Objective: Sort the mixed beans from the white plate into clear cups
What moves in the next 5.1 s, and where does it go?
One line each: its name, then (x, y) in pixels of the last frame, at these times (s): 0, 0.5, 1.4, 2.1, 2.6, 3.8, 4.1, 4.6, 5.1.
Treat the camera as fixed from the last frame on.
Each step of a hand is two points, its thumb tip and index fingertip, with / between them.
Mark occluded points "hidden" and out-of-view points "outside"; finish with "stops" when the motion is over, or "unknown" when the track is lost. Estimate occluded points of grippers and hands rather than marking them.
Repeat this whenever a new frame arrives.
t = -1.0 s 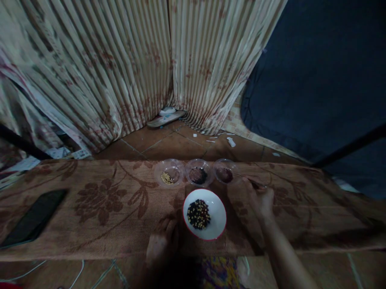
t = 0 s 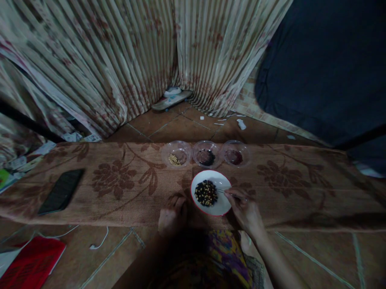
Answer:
metal tweezers: (230, 193) (230, 194) (231, 195) (263, 162) (237, 189) (217, 190) (234, 197) (228, 188) (224, 206)
right hand: (227, 194)/(224, 195) (226, 195)/(223, 195) (228, 195)/(225, 196) (256, 161)/(251, 161) (240, 190)/(237, 189) (212, 190)/(208, 188) (229, 197)/(225, 196) (222, 186)/(217, 184) (220, 207)/(212, 204)

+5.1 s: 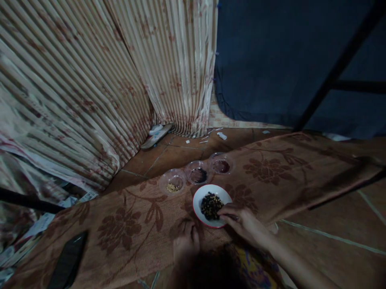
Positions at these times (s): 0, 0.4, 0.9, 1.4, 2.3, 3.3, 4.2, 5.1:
metal tweezers: (226, 214) (220, 208) (222, 201) (238, 195) (224, 195) (225, 196) (205, 178) (231, 192)
right hand: (222, 216)/(216, 216) (216, 211)/(211, 213) (217, 203)/(215, 205) (232, 198)/(230, 197) (221, 196)/(221, 198) (222, 198)/(222, 199) (200, 180)/(199, 182) (227, 194)/(227, 195)

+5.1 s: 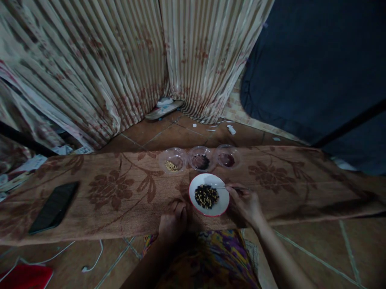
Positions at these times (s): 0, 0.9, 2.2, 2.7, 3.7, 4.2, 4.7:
metal tweezers: (232, 187) (222, 188) (232, 175) (229, 189) (229, 192) stops
right hand: (227, 188)/(225, 188) (219, 189)/(217, 191) (223, 173)/(222, 175) (225, 189)/(224, 190) (225, 191)/(223, 192) (227, 193)/(225, 193) (228, 194)/(226, 194)

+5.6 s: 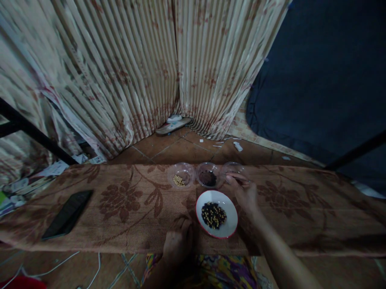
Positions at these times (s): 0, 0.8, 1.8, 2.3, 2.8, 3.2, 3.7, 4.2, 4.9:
metal tweezers: (236, 178) (239, 215) (238, 215) (234, 181) (247, 209) (241, 215) (241, 217) (238, 206) (222, 182)
right hand: (229, 176)/(227, 177) (235, 215)/(231, 214) (233, 214)/(230, 215) (229, 181)/(226, 182) (239, 209)/(237, 208) (236, 214)/(234, 215) (237, 216)/(234, 218) (235, 208)/(232, 207) (215, 182)/(213, 182)

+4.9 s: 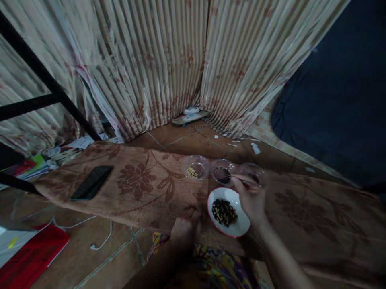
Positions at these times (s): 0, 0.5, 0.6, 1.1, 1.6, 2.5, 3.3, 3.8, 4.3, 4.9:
metal tweezers: (241, 180) (260, 221) (258, 221) (254, 219) (256, 206) (257, 210) (250, 213) stops
right hand: (235, 179)/(231, 178) (253, 220)/(250, 218) (250, 219)/(248, 218) (249, 218)/(246, 218) (249, 204)/(246, 203) (252, 208)/(249, 208) (245, 212)/(241, 212) stops

